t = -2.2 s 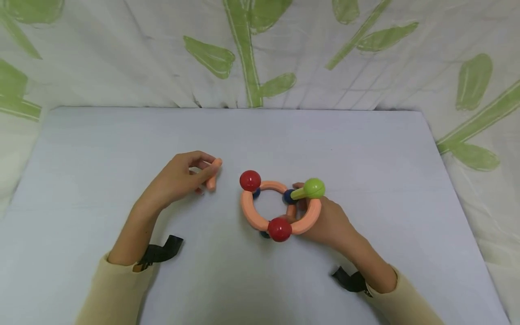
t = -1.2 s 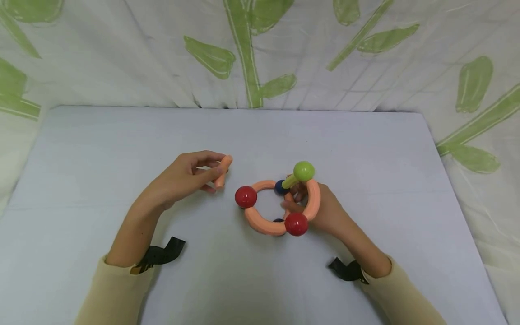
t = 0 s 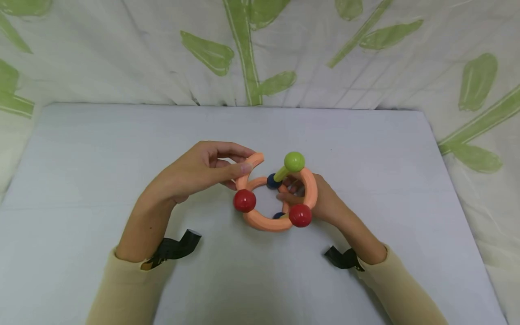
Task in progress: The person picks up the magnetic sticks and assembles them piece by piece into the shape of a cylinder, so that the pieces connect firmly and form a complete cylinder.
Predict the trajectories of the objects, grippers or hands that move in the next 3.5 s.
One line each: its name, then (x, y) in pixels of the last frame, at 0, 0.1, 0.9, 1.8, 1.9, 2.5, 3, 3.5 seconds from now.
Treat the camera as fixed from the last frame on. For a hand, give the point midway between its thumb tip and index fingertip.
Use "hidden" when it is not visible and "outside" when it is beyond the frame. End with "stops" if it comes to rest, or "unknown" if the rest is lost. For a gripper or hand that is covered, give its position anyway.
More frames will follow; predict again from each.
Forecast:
right hand: (276, 191) (276, 191) (273, 181) (270, 180) (270, 181) (273, 186) (275, 190) unknown

